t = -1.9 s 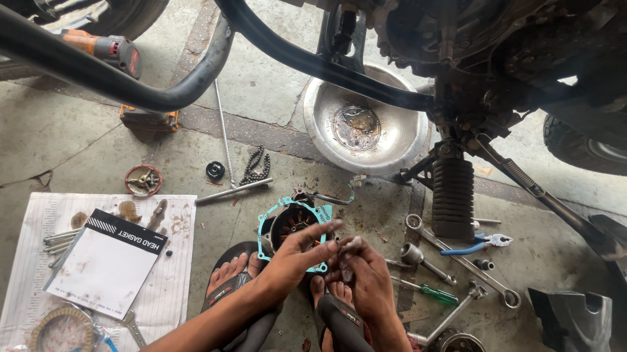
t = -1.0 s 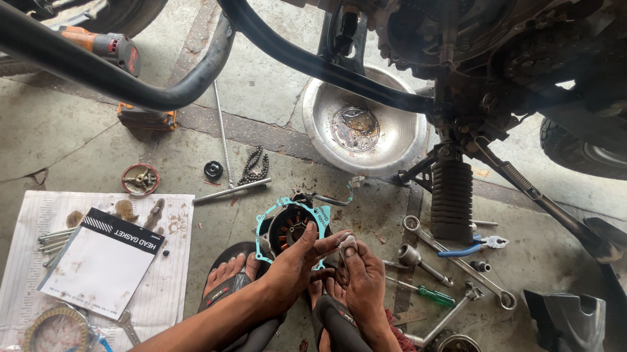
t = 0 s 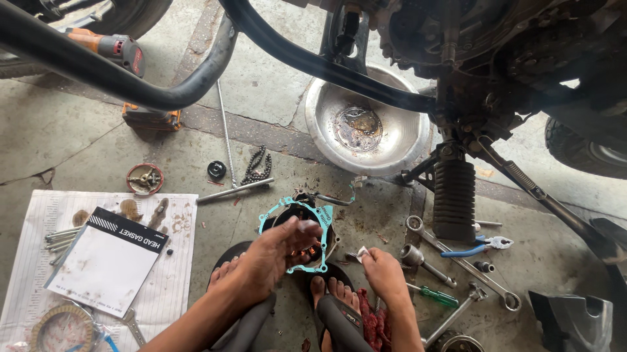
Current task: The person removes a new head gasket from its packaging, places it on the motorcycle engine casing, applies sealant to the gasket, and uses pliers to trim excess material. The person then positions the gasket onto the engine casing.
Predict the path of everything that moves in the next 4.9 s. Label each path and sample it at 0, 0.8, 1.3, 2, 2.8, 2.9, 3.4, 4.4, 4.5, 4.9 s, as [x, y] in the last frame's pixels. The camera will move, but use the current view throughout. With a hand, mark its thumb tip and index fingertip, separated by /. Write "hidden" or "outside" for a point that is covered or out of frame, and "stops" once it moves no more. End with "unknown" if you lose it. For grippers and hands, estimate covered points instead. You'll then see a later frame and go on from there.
teal gasket: [295, 235] [303, 251] [303, 237] [369, 152] [373, 174] [376, 171] [373, 169] [349, 192] [342, 193] [348, 184]
small red and white sealant tube: [363, 255] [380, 249] [380, 249] hidden hidden hidden hidden hidden hidden hidden
left hand: [292, 218]/[313, 228] [275, 214]/[291, 211] [274, 224]/[286, 210] [330, 230]/[384, 129] [327, 226]/[357, 133] [318, 228]/[352, 140] [350, 220]/[376, 102] [348, 129]/[336, 124] [348, 112]/[336, 118] [338, 97]/[342, 104]
right hand: [363, 254]/[364, 258] [329, 235]/[342, 225] [330, 233]/[337, 220] [387, 163]/[363, 165] [386, 166]/[353, 158] [391, 165]/[359, 159] [386, 156]/[361, 155] [371, 162]/[356, 174] [377, 165]/[361, 177] [380, 160]/[360, 170]

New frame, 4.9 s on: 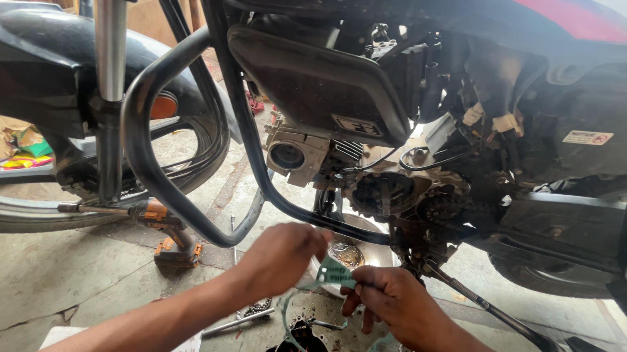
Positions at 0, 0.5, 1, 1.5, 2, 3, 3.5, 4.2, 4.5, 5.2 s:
teal gasket: [335, 305] [338, 301] [340, 293] [349, 294] [355, 294] [354, 288] [358, 287] [365, 288] [366, 283] [357, 274]
left hand: [324, 246]/[328, 249] [340, 248]/[334, 254] [342, 253]/[342, 254] [348, 274]/[335, 262] [351, 268]/[341, 266] [353, 268]/[340, 263] [357, 267]/[343, 260] [345, 269]/[340, 251] [324, 268]/[323, 262] [356, 265]/[338, 253]
right hand: [359, 289]/[345, 298] [364, 285]/[350, 291] [365, 279]/[353, 285] [370, 277]/[363, 280] [371, 275]/[366, 272] [373, 273]/[369, 270] [364, 276]/[359, 273] [376, 269]/[372, 269] [391, 259]/[386, 254] [369, 257]/[363, 250]

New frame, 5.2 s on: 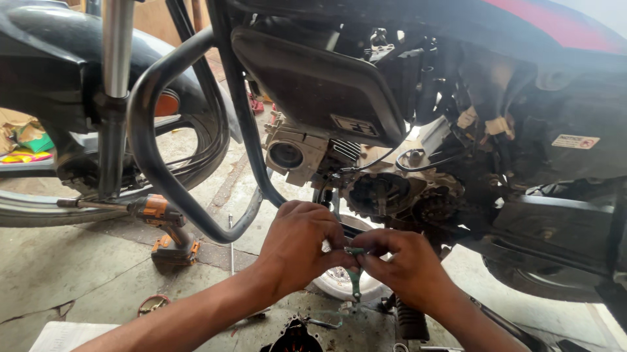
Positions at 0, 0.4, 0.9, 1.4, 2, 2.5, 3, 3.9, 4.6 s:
teal gasket: [353, 274] [352, 274] [345, 279] [338, 283] [346, 279] [348, 278] [355, 274] [367, 265] [367, 261]
left hand: [352, 264]/[334, 252] [342, 263]/[332, 254] [329, 253]/[322, 252] [343, 259]/[331, 252] [323, 248]/[313, 243] [328, 245]/[330, 244] [329, 249]/[318, 244] [325, 242]/[322, 235] [321, 253]/[316, 253]
right hand: [365, 257]/[359, 250] [366, 255]/[363, 255] [382, 254]/[378, 256] [380, 256]/[376, 255] [393, 253]/[387, 250] [391, 252]/[386, 250] [404, 247]/[398, 242] [412, 239]/[406, 233] [418, 234]/[412, 230]

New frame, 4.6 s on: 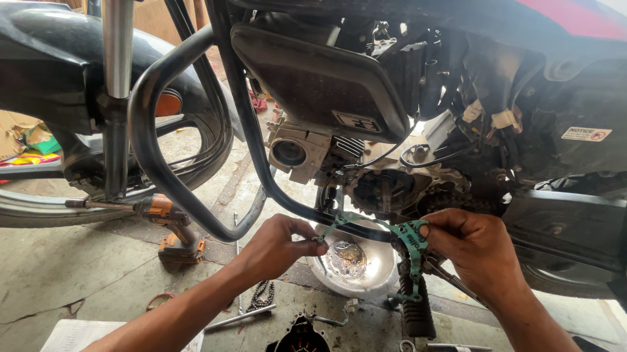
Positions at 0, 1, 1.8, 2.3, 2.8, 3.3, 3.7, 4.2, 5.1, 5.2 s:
teal gasket: [372, 258] outside stops
left hand: [326, 250]/[322, 250] outside outside/[263, 330] outside outside outside outside outside outside outside
right hand: [424, 230]/[418, 226] outside outside outside outside outside outside outside stops

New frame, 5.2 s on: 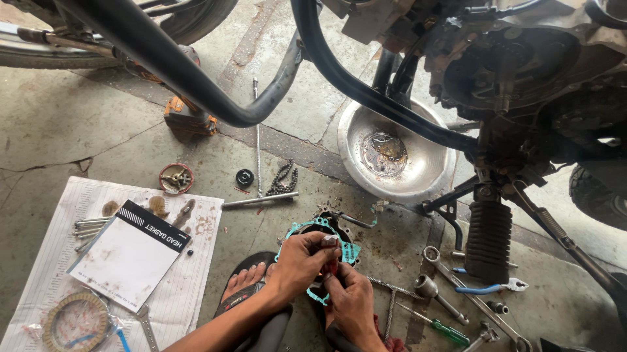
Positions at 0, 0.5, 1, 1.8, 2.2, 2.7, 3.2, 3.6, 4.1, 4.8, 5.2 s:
teal gasket: [317, 258] [317, 258] [317, 258] [317, 258] [317, 258] [317, 258] [317, 258] [317, 258] [317, 261] [320, 267] [328, 273]
small red and white sealant tube: [331, 259] [325, 262] [332, 263] [333, 260] [327, 257] [328, 263] [382, 281] [397, 290] [397, 290] hidden hidden
left hand: [336, 249]/[336, 253] [330, 250]/[331, 249] [335, 258]/[337, 257] [329, 251]/[335, 251] [323, 244]/[329, 243] [323, 244]/[331, 244] [282, 233]/[293, 232] [279, 249]/[293, 230] [279, 253]/[278, 225] [287, 248]/[290, 224] [305, 246]/[314, 209]
right hand: [327, 274]/[321, 272] [322, 274]/[316, 268] [329, 271]/[325, 276] [328, 267]/[320, 261] [323, 264]/[324, 266] [326, 270]/[328, 275] [382, 282]/[384, 287] [397, 279]/[406, 276] [353, 258]/[358, 247] [362, 278]/[362, 264] [377, 292]/[363, 249]

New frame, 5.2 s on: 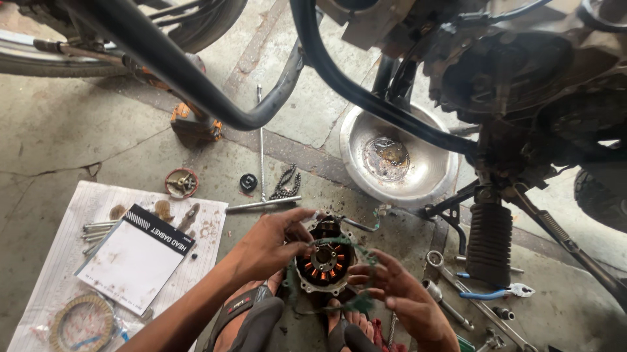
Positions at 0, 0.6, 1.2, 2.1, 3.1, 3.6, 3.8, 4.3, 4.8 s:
teal gasket: [331, 276] [329, 277] [337, 274] [335, 274] [353, 254] [342, 253] [340, 247] [337, 248] [346, 245]
left hand: [308, 250]/[318, 213] [344, 292]/[362, 242] [344, 283]/[358, 238] [325, 259]/[329, 214] [311, 248]/[315, 200] [323, 253]/[342, 198] [334, 262]/[338, 197] [347, 275]/[335, 202] [348, 290]/[357, 226]
right hand: [381, 297]/[367, 253] [363, 260]/[345, 252] [378, 260]/[360, 245] [390, 262]/[370, 247] [401, 263]/[387, 237] [367, 268]/[353, 254] [368, 247]/[354, 221] [367, 248]/[346, 223] [379, 241]/[352, 221]

